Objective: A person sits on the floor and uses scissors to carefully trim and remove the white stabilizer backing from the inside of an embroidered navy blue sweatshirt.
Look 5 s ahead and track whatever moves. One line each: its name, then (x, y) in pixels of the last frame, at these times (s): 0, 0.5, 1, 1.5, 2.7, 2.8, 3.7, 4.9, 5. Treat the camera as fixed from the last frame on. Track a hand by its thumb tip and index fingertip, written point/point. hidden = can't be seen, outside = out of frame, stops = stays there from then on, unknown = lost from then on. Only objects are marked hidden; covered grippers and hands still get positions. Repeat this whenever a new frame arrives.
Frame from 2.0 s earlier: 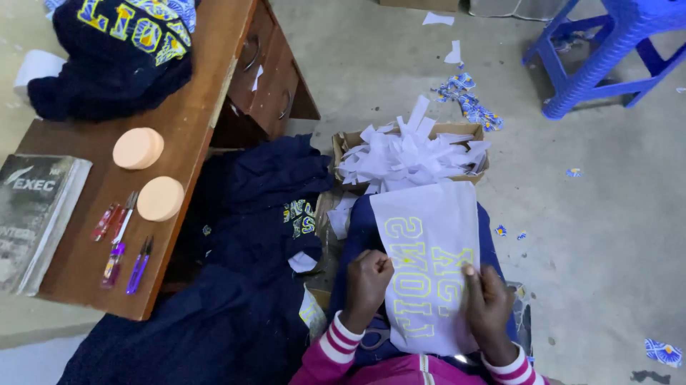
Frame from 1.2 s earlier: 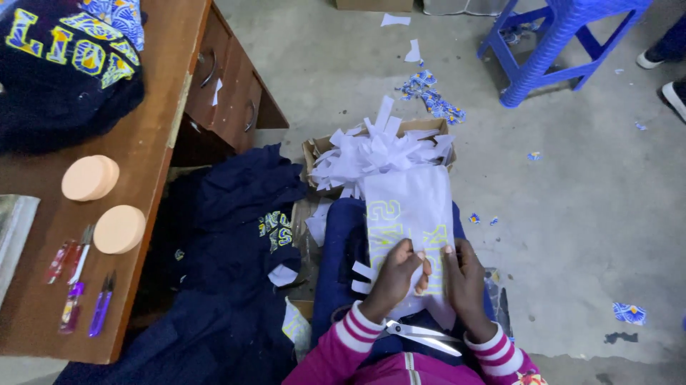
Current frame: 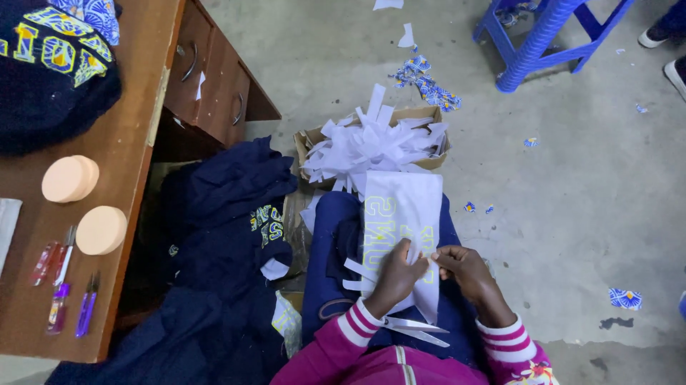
navy sweatshirt inside out with white backing: (397, 237) (407, 238) (401, 234) (404, 243) (411, 245) (406, 236) (413, 241) (415, 236) (417, 235)
large scissors with dark handles: (386, 323) (386, 323) (386, 323) (386, 323) (386, 323) (370, 315) (308, 285) (350, 198) (346, 231)
narrow white backing strip: (413, 219) (425, 228) (448, 290) (425, 247) hidden hidden hidden hidden hidden
left hand: (424, 261)/(413, 259) (445, 269)/(427, 273) (431, 278)/(427, 270) (413, 238)/(425, 248) (346, 317)/(348, 311) (359, 327)/(358, 294) (330, 292)/(345, 294) (371, 224)/(356, 214) (372, 248)/(358, 246)
right hand: (437, 257)/(432, 260) (446, 268)/(446, 270) (479, 261)/(475, 256) (430, 246)/(427, 250) (435, 312)/(431, 303) (442, 291)/(436, 282) (465, 279)/(460, 272) (443, 260)/(434, 268) (440, 253)/(440, 265)

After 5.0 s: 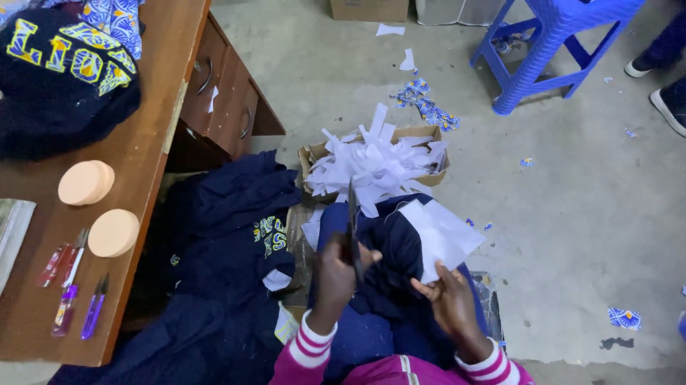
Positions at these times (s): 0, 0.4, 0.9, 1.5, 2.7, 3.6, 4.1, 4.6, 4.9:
navy sweatshirt inside out with white backing: (418, 246) (406, 242) (393, 242) (385, 245) (391, 250) (395, 247) (414, 267) (401, 253) (408, 255)
large scissors with dark handles: (354, 235) (379, 311) (370, 325) (356, 301) (332, 296) (330, 283) (431, 203) (359, 241) (357, 257)
white backing offcuts: hidden hidden hidden hidden (406, 279) (389, 335) (393, 330) (447, 299) (480, 279)
left hand: (375, 257)/(362, 255) (384, 344)/(378, 339) (369, 371)/(362, 366) (380, 339)/(379, 341) (366, 328)/(360, 324) (369, 308)/(359, 305) (423, 231)/(413, 212) (363, 258)/(355, 253) (355, 279)/(348, 267)
right hand: (441, 264)/(441, 276) (439, 248)/(435, 257) (441, 246)/(423, 233) (421, 271)/(400, 270) (410, 301)/(406, 295) (381, 303)/(371, 289) (402, 324)/(415, 331) (442, 242)/(442, 243) (502, 232)/(510, 233)

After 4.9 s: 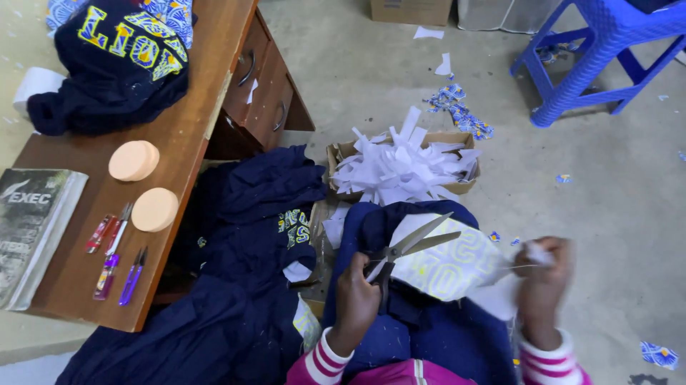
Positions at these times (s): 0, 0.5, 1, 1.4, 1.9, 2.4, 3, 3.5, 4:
navy sweatshirt inside out with white backing: (431, 260) (442, 258) (434, 257) (447, 263) (451, 257) (443, 255) (447, 254) (438, 240) (426, 270)
large scissors with dark handles: (391, 255) (366, 246) (418, 289) (434, 342) (439, 333) (455, 323) (423, 175) (395, 206) (348, 270)
white backing offcuts: (504, 291) (529, 369) (543, 307) (552, 376) (532, 368) (515, 345) (486, 353) (452, 317) hidden
left hand: (375, 278)/(370, 266) (381, 264)/(368, 259) (401, 317)/(396, 306) (402, 368)/(393, 367) (405, 357)/(407, 362) (435, 349)/(436, 359) (438, 203)/(423, 185) (411, 219)/(403, 211) (369, 290)/(362, 282)
right hand: (531, 245)/(539, 247) (484, 323)/(475, 333) (536, 306)/(540, 310) (547, 314)/(545, 334) (542, 309)/(533, 328) (507, 351)/(507, 349) (462, 285)/(460, 297) (438, 275)/(471, 261) (462, 304)/(452, 304)

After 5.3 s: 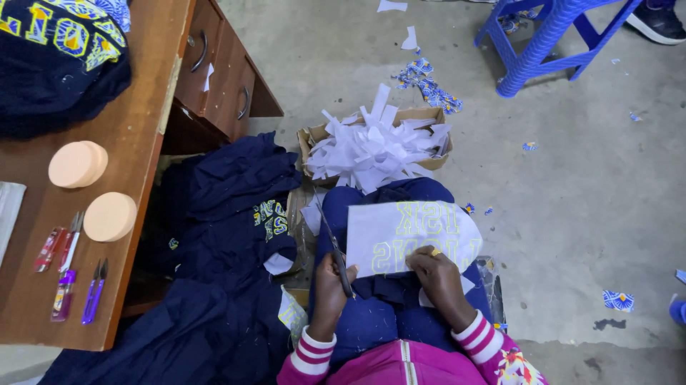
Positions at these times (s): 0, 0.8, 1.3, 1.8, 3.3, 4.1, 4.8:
navy sweatshirt inside out with white backing: (407, 241) (407, 238) (405, 240) (409, 237) (391, 236) (385, 239) (384, 240)
large scissors with dark handles: (337, 252) (337, 252) (339, 250) (404, 263) (378, 291) stops
white backing offcuts: (442, 292) (441, 289) (448, 307) hidden (417, 328) (411, 327) (419, 301)
left hand: (356, 268)/(349, 258) (355, 269)/(347, 264) (358, 268)/(350, 259) (397, 294)/(385, 277) (361, 325)/(355, 320) (367, 321)/(360, 324) (363, 322)/(360, 324)
right hand: (412, 266)/(409, 264) (414, 264)/(411, 260) (440, 246)/(434, 253) (396, 287)/(396, 285) (408, 278)/(405, 288) (397, 287)/(396, 309) (428, 267)/(424, 282)

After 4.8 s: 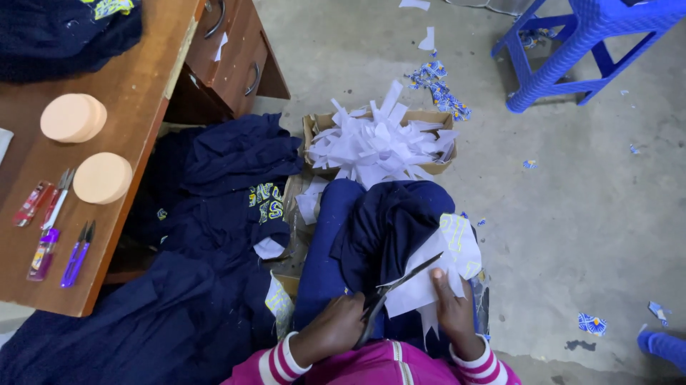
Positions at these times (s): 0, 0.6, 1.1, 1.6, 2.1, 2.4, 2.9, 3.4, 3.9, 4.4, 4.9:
navy sweatshirt inside out with white backing: (407, 241) (410, 244) (407, 253) (110, 381) outside stops
large scissors with dark handles: (386, 289) (384, 280) (390, 219) outside (281, 241) (305, 233) (59, 192) outside outside stops
purple thread snips: (77, 257) (77, 257) (77, 257) (77, 257) (77, 257) (77, 257) (77, 257) (77, 257) (81, 242) (142, 236) (211, 229)
navy sweatshirt with yellow and blue letters: (236, 184) (236, 184) (236, 184) (236, 184) (236, 184) (236, 184) (236, 184) (236, 184) (236, 184) (239, 184) (242, 171)
white backing offcuts: (423, 305) (406, 305) (435, 306) (440, 289) (412, 224) (413, 147) hidden hidden hidden hidden hidden
left hand: (364, 319)/(360, 320) (381, 310)/(376, 305) (391, 240)/(380, 228) outside (297, 265)/(279, 254) (314, 264)/(304, 259) (85, 234)/(67, 231) (3, 218)/outside (118, 262)/(102, 242) (288, 215)/(286, 210) (246, 220)/(233, 219)
right hand: (437, 272)/(430, 286) (413, 293)/(407, 296) (457, 268)/(441, 267) (451, 241)/(440, 247) (436, 179)/(413, 192) (420, 137)/(405, 141) (407, 172)/(407, 181) (367, 253)/(381, 231) (365, 254)/(380, 229) (365, 253)/(377, 230) (356, 265)/(365, 231)

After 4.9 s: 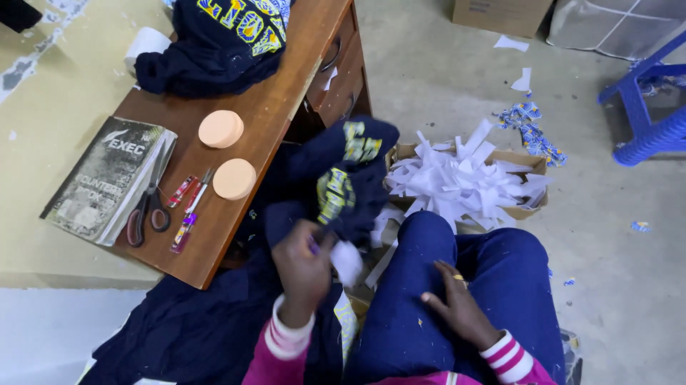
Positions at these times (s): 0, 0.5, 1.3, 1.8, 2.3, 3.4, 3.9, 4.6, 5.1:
purple thread snips: (314, 244) (353, 274) (416, 323) (446, 300) (471, 280) (456, 331) (445, 297) (431, 275) (487, 302)
navy sweatshirt with yellow and blue letters: (332, 192) (447, 305) (491, 298) (484, 309) (489, 311) (499, 328) (501, 301) (488, 302) (471, 299)
left hand: (334, 238)/(324, 236) (428, 282)/(443, 259) (403, 285)/(403, 276) (447, 313)/(455, 298) (456, 276)/(452, 252) (447, 314)/(439, 314) (444, 294)/(437, 292) (426, 287)/(422, 282) (467, 320)/(471, 282)
right hand: (423, 296)/(435, 263) outside/(494, 367) (562, 353)/(588, 312) (542, 330)/(534, 309) (523, 364)/(523, 332) (562, 347)/(551, 345) (579, 311)/(582, 319) (542, 304)/(526, 286) (515, 329)/(501, 306)

